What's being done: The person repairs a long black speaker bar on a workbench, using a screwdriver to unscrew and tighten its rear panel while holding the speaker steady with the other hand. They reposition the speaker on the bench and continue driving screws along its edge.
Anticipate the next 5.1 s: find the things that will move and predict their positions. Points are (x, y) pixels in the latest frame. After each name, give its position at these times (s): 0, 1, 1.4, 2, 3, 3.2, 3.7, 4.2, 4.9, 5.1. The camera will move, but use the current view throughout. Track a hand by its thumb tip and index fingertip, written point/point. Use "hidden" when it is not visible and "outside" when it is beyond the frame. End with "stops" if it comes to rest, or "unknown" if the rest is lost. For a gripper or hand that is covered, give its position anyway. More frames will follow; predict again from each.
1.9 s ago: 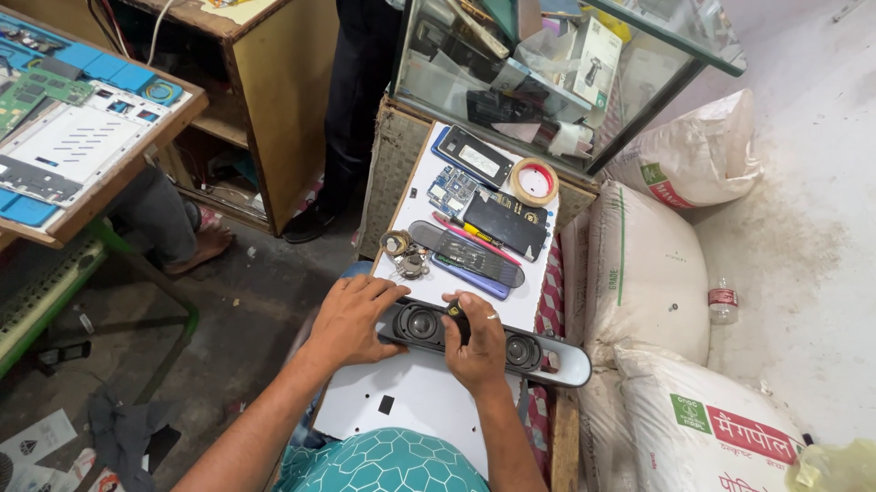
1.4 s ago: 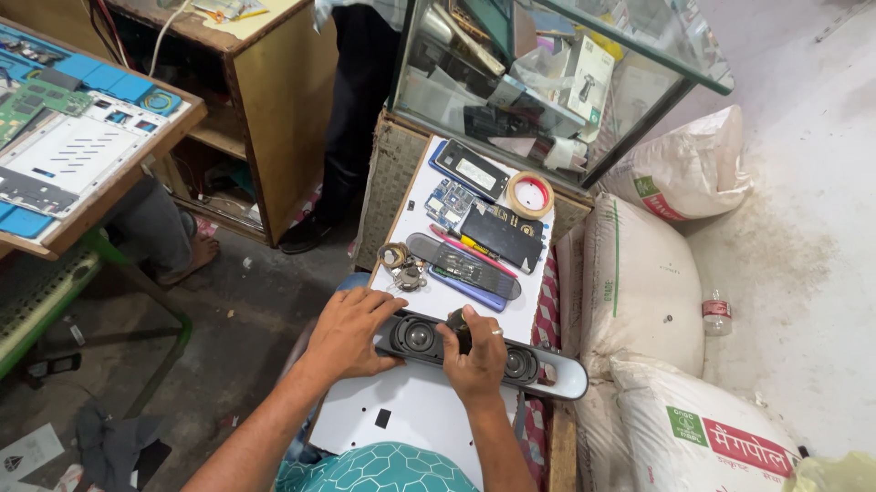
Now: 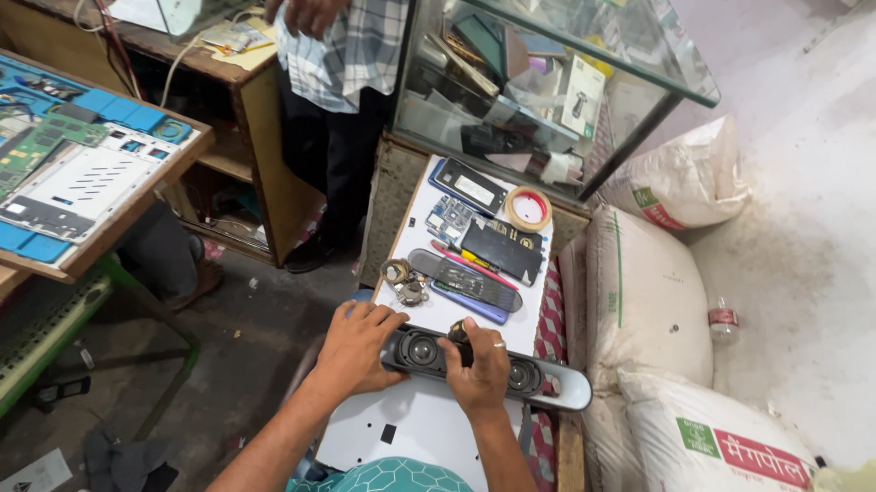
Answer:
thick black and yellow screwdriver: (460, 338) (458, 347) (458, 346) (460, 342) (441, 327) (426, 335) (417, 339) stops
left hand: (402, 379)/(404, 317) (407, 388)/(409, 321) (407, 389)/(411, 319) (408, 387)/(412, 319) (406, 391)/(412, 326) (405, 388)/(410, 326) (403, 383)/(409, 325) (407, 382)/(405, 324) (406, 384)/(401, 333) (405, 382)/(403, 335)
right hand: (442, 338)/(467, 317) (443, 347)/(462, 328) (444, 347)/(462, 328) (445, 345)/(467, 326) (426, 338)/(458, 311) (411, 344)/(434, 318) (399, 343)/(424, 319) (405, 346)/(421, 318) (405, 344)/(420, 320) (404, 349)/(422, 331)

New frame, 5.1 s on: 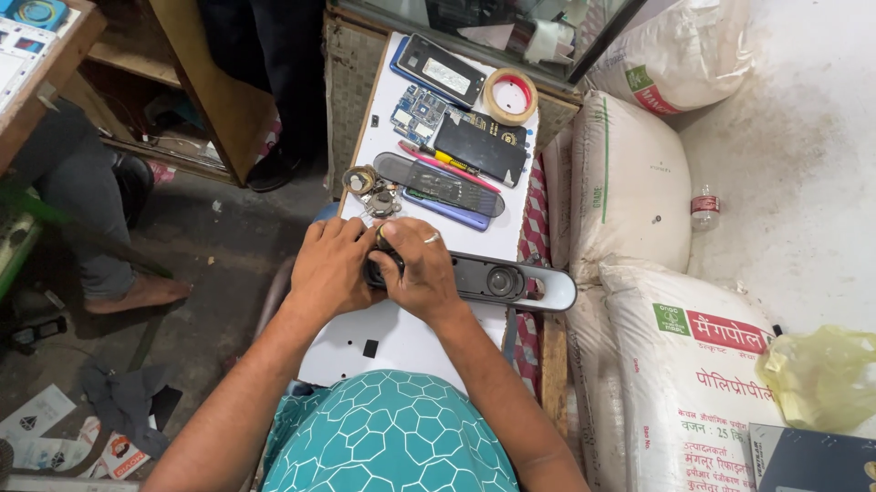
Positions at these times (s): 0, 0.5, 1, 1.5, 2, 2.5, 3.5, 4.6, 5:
thick black and yellow screwdriver: (383, 239) (388, 245) (381, 241) (386, 246) (421, 259) (381, 274) (387, 260) stops
left hand: (384, 287)/(375, 239) (383, 291)/(374, 239) (381, 287)/(376, 234) (387, 285)/(382, 229) (389, 295)/(384, 231) (381, 280)/(387, 234) (384, 281)/(386, 219) (388, 267)/(386, 217) (384, 278)/(381, 223)
right hand: (376, 254)/(391, 233) (375, 247)/(392, 222) (376, 252)/(387, 232) (379, 251)/(394, 229) (402, 273)/(438, 243) (376, 284)/(385, 262) (372, 269)/(385, 245) stops

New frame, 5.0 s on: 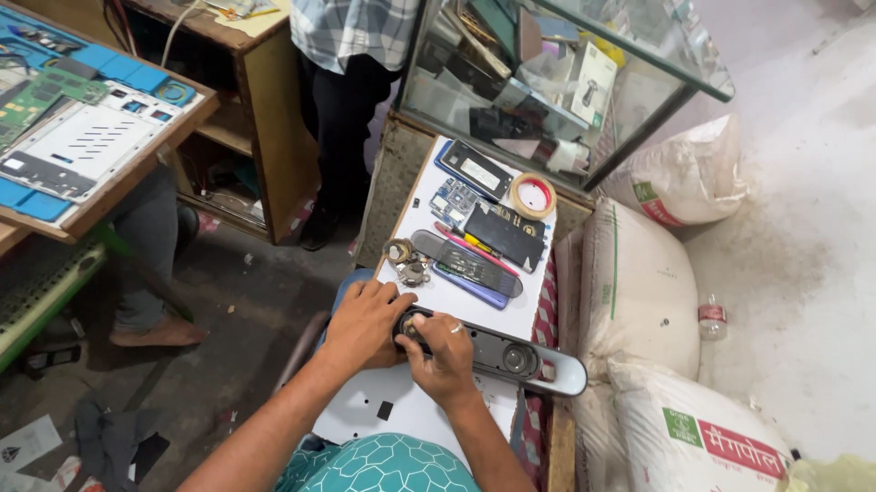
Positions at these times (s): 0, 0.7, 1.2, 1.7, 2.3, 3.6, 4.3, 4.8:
long black speaker bar: (463, 342) (467, 355) stops
thick black and yellow screwdriver: (415, 329) (532, 367) (503, 382) (463, 369) (449, 355) (453, 354) (550, 389) (484, 244)
left hand: (406, 350)/(411, 299) (404, 369)/(411, 309) stops
right hand: (398, 336)/(417, 317) (512, 371)/(574, 363) (480, 391)/(535, 385) (442, 382)/(483, 370) (426, 365)/(456, 352) (438, 363)/(465, 348) (536, 392)/(605, 389) (495, 259)/(497, 235)

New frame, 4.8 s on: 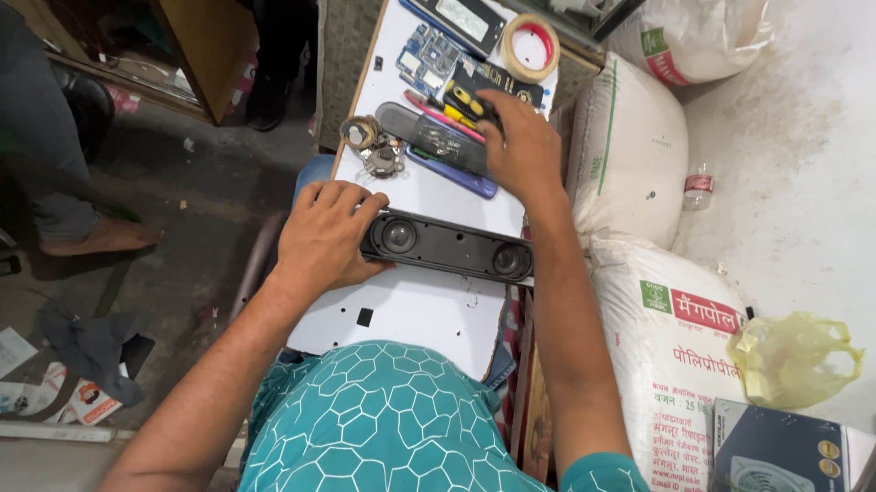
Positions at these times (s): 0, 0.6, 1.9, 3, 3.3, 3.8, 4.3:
long black speaker bar: (449, 246) (450, 237) (448, 236) (449, 240) (448, 242) (448, 231) (451, 226)
thick black and yellow screwdriver: (472, 104) (429, 39) (431, 48) stops
slim yellow screwdriver with black cap: (458, 116) (458, 116) (531, 198) (446, 247) (440, 246) (436, 226) (434, 223)
right hand: (483, 124)/(485, 90) (435, 46)/(442, 20) (541, 196)/(588, 182) (441, 252)/(467, 244) (431, 254)/(456, 246) (427, 231)/(454, 219) (425, 228)/(448, 218)

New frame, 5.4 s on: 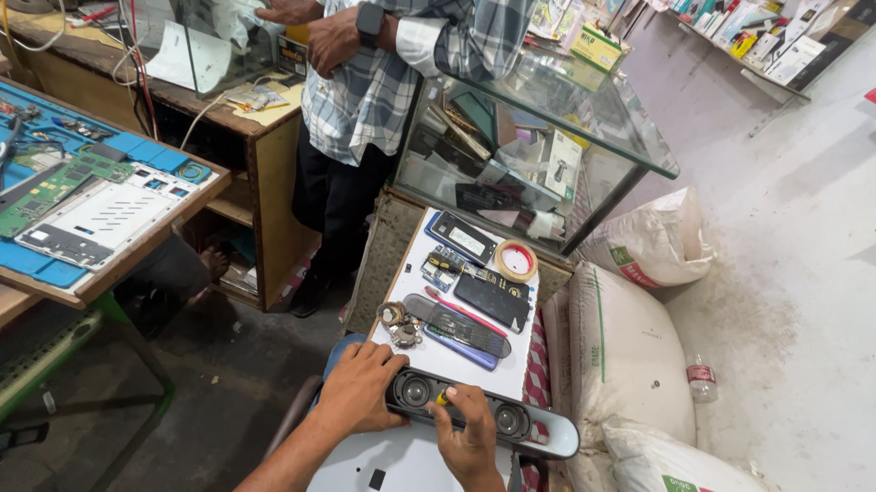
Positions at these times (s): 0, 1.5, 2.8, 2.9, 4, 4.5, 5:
left hand: (404, 427)/(402, 362) (400, 434)/(397, 369) (423, 426)/(429, 374) stops

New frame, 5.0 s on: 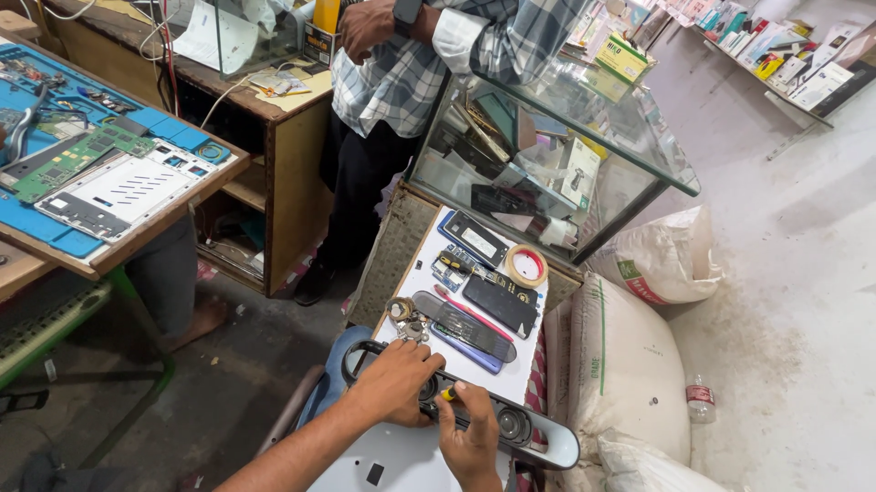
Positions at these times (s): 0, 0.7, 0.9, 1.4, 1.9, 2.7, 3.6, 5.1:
long black speaker bar: (461, 405) (458, 402) (458, 405) (458, 405) (459, 404) (459, 425) (458, 425) (459, 417)
slim yellow screwdriver with black cap: (448, 394) (450, 394) (444, 395) (446, 398) (444, 400) (553, 453) stops
left hand: (428, 420)/(434, 367) (427, 423)/(432, 367) (427, 421)/(432, 368) (424, 422)/(435, 368) (423, 421)/(436, 367) (423, 443)/(437, 384) stops
right hand: (439, 400)/(460, 384) (434, 400)/(460, 384) (432, 405)/(458, 387) (433, 406)/(452, 391) (434, 406)/(455, 394) (552, 452)/(601, 448) (549, 457)/(594, 450) (536, 454)/(587, 456)

